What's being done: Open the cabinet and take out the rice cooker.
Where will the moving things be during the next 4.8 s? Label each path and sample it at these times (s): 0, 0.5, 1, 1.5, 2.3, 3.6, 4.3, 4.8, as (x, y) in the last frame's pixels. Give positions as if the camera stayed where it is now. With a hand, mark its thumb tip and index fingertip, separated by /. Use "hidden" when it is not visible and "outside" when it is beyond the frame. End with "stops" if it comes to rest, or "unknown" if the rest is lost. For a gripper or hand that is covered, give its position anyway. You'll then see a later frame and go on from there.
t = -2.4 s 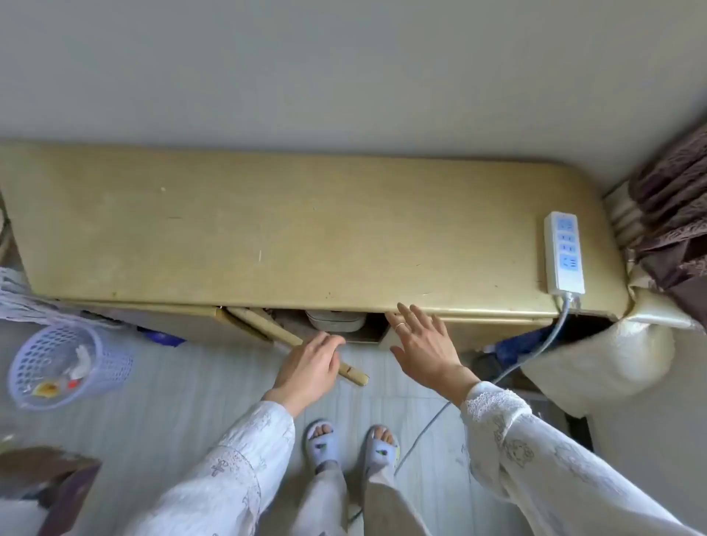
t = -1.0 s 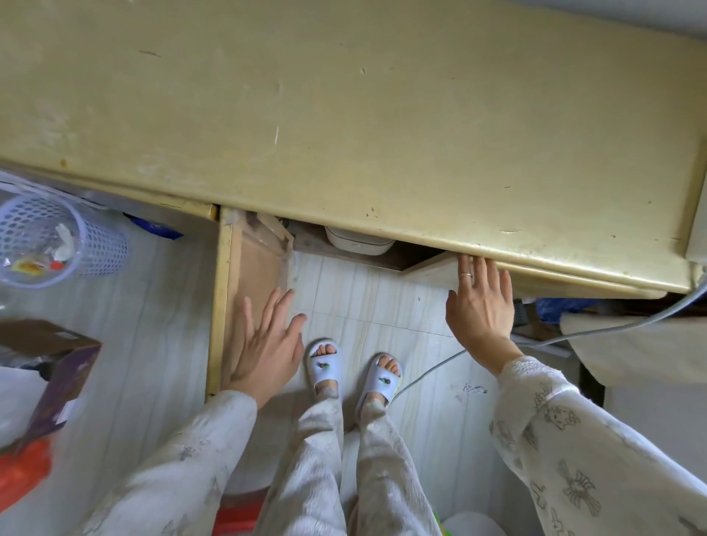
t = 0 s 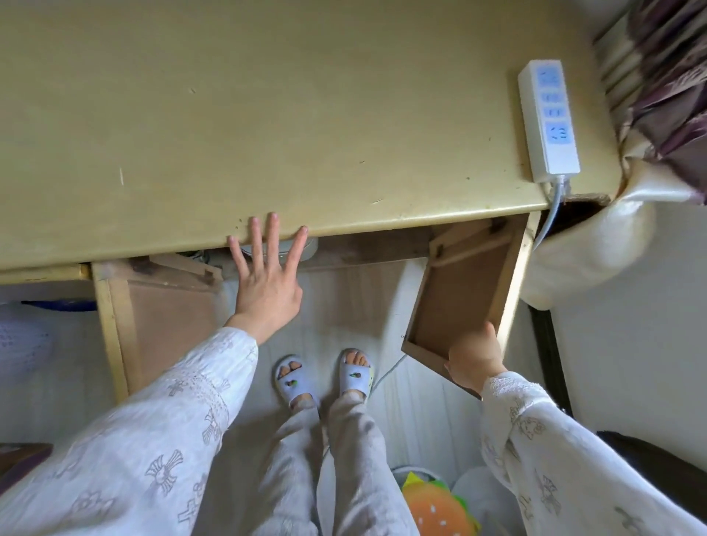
white rice cooker: (300, 250) (300, 250) (300, 250) (275, 231) (285, 254) (284, 244) (295, 273) (301, 272)
black power cord: hidden hidden hidden (313, 205) (302, 247) (292, 242) (308, 294) (325, 262)
left hand: (291, 283)/(300, 226) (293, 282)/(301, 225) (288, 310)/(295, 275) (250, 254)/(232, 244) (248, 262)/(247, 259) (252, 233)/(256, 226) (257, 269)/(259, 258) (259, 261)/(277, 260)
right hand: (450, 359)/(459, 362) (445, 338)/(449, 339) (356, 293)/(363, 283) (304, 226)/(318, 219) (322, 234)/(317, 243) (297, 234)/(305, 221) (314, 271)/(323, 251) (330, 251)/(327, 252)

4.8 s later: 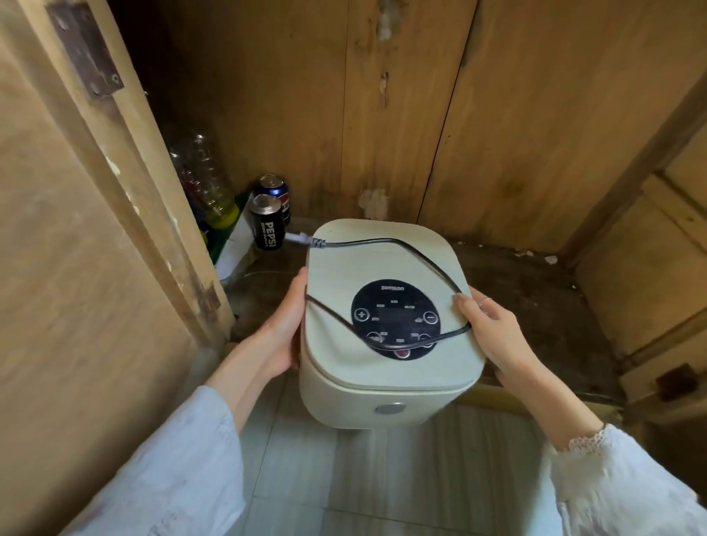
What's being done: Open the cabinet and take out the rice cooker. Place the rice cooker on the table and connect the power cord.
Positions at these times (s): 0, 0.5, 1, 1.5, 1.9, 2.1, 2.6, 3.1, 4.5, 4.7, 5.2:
white rice cooker: (389, 323) (416, 316) (412, 318) (403, 382) outside hidden hidden hidden outside outside outside
black power cord: (425, 343) (484, 334) (475, 335) (477, 479) hidden hidden hidden hidden outside outside outside
left hand: (320, 261)/(348, 287) (333, 247)/(345, 269) (330, 266)/(333, 298) (313, 320)/(315, 352) (194, 357)/(216, 440) unknown
right hand: (456, 297)/(453, 290) (502, 310)/(486, 309) (496, 305)/(480, 302) (499, 367)/(484, 358) (675, 516)/(631, 478) unknown

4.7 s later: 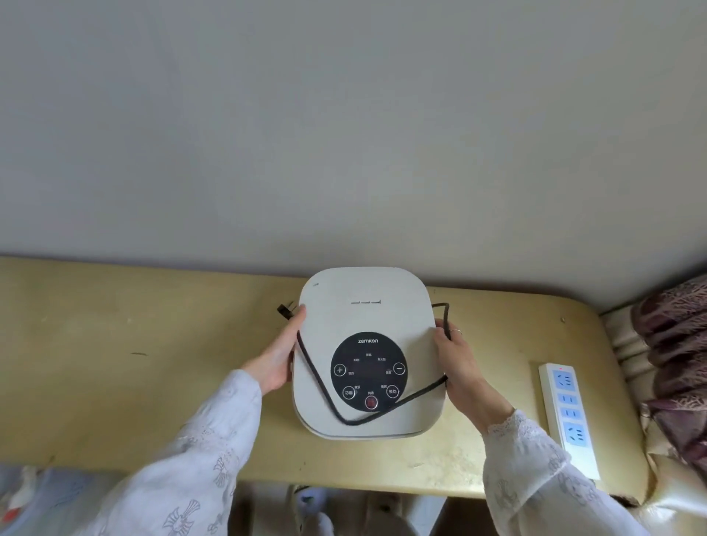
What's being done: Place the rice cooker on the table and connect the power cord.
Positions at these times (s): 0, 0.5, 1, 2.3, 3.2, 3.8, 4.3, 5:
white rice cooker: (368, 354) (321, 356) (275, 363) (270, 368) (281, 374) (281, 374) (281, 374) (267, 370)
black power cord: (356, 422) (294, 412) (206, 417) (303, 370) (471, 420) (445, 478) (414, 497) (400, 448)
left hand: (313, 309)/(334, 327) (251, 330)/(240, 300) (205, 313)/(210, 294) (221, 306)/(225, 286) (359, 268)/(361, 228) (387, 262)/(392, 250) (305, 277)/(309, 262) (272, 321)/(275, 288)
right hand: (435, 329)/(422, 324) (367, 315)/(359, 309) (288, 309)/(281, 307) (444, 285)/(443, 287) (477, 241)/(456, 242) (401, 265)/(388, 265) (377, 254)/(380, 268) (339, 286)/(338, 286)

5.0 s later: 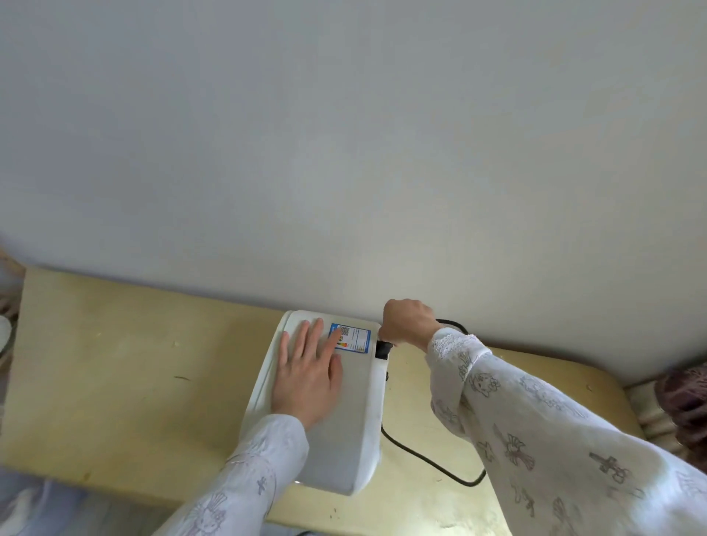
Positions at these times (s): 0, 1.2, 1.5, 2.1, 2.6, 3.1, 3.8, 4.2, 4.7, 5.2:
white rice cooker: (320, 403) (321, 404) (317, 402) (369, 408) (375, 406) (304, 394) (327, 379) (330, 379) (344, 379) (341, 378)
black power cord: (470, 484) (562, 449) (562, 449) (562, 449) (562, 449) (562, 449) (562, 449) (498, 407) (531, 386) (513, 326)
left hand: (333, 356)/(334, 326) (307, 356)/(308, 334) (289, 351)/(272, 335) (338, 348)/(345, 336) (327, 365)/(300, 385) (262, 356)/(233, 369) (298, 342)/(260, 339) (299, 343)/(261, 339) (309, 345)/(279, 331) (309, 345)/(279, 334)
right hand: (394, 329)/(395, 329) (367, 344)/(362, 334) (344, 381)/(348, 345) (416, 385)/(421, 365) (418, 375)/(436, 362) (362, 371)/(372, 368) (398, 408)/(390, 414) (419, 413)/(404, 406) (437, 390)/(445, 396) (431, 353)/(425, 355)

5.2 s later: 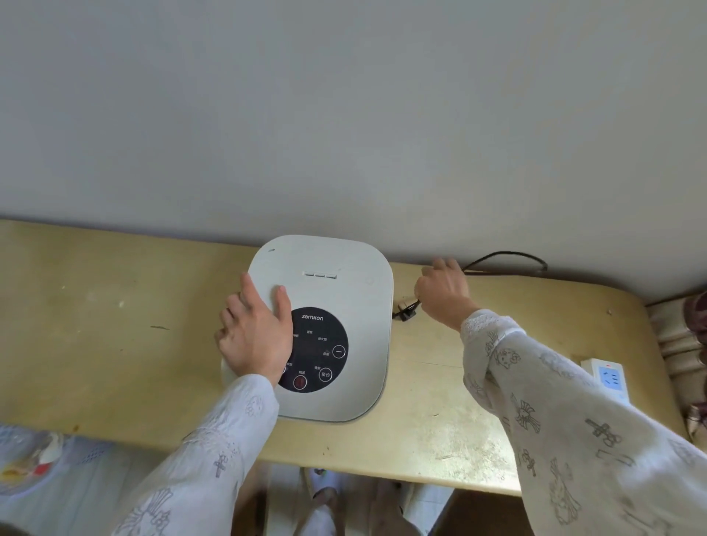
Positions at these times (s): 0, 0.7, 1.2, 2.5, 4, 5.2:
white rice cooker: (315, 328) (318, 335) (317, 333) (306, 299) stops
black power cord: (530, 260) (503, 248) (490, 298) (674, 468) (558, 344) (509, 332)
left hand: (278, 291)/(243, 279) (276, 292)/(241, 281) (275, 292)/(241, 280) (628, 335)/(604, 325) (606, 372)/(624, 362) (605, 376)/(609, 366)
right hand: (428, 288)/(422, 290) (415, 306)/(415, 307) (416, 307)/(422, 314) (618, 389)/(610, 380) (586, 417)/(620, 410) (581, 417)/(614, 409)

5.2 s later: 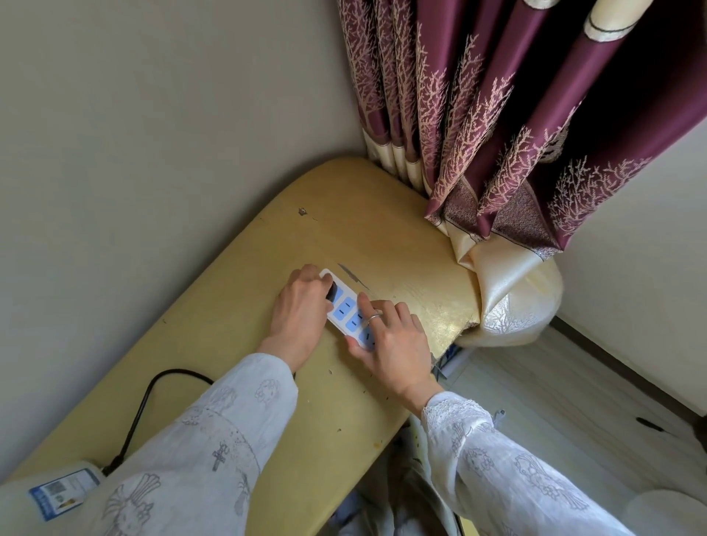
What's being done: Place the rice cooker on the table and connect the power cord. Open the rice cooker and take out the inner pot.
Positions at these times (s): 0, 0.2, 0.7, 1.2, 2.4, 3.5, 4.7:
white rice cooker: (50, 503) (50, 503) (50, 503) (50, 503) outside outside outside
black power cord: (193, 374) (195, 376) (221, 463) stops
left hand: (322, 297)/(323, 278) (318, 297)/(324, 275) (222, 385)/(243, 348) outside outside outside outside
right hand: (349, 344)/(366, 304) (351, 345)/(366, 304) (313, 353)/(313, 311) outside outside outside outside

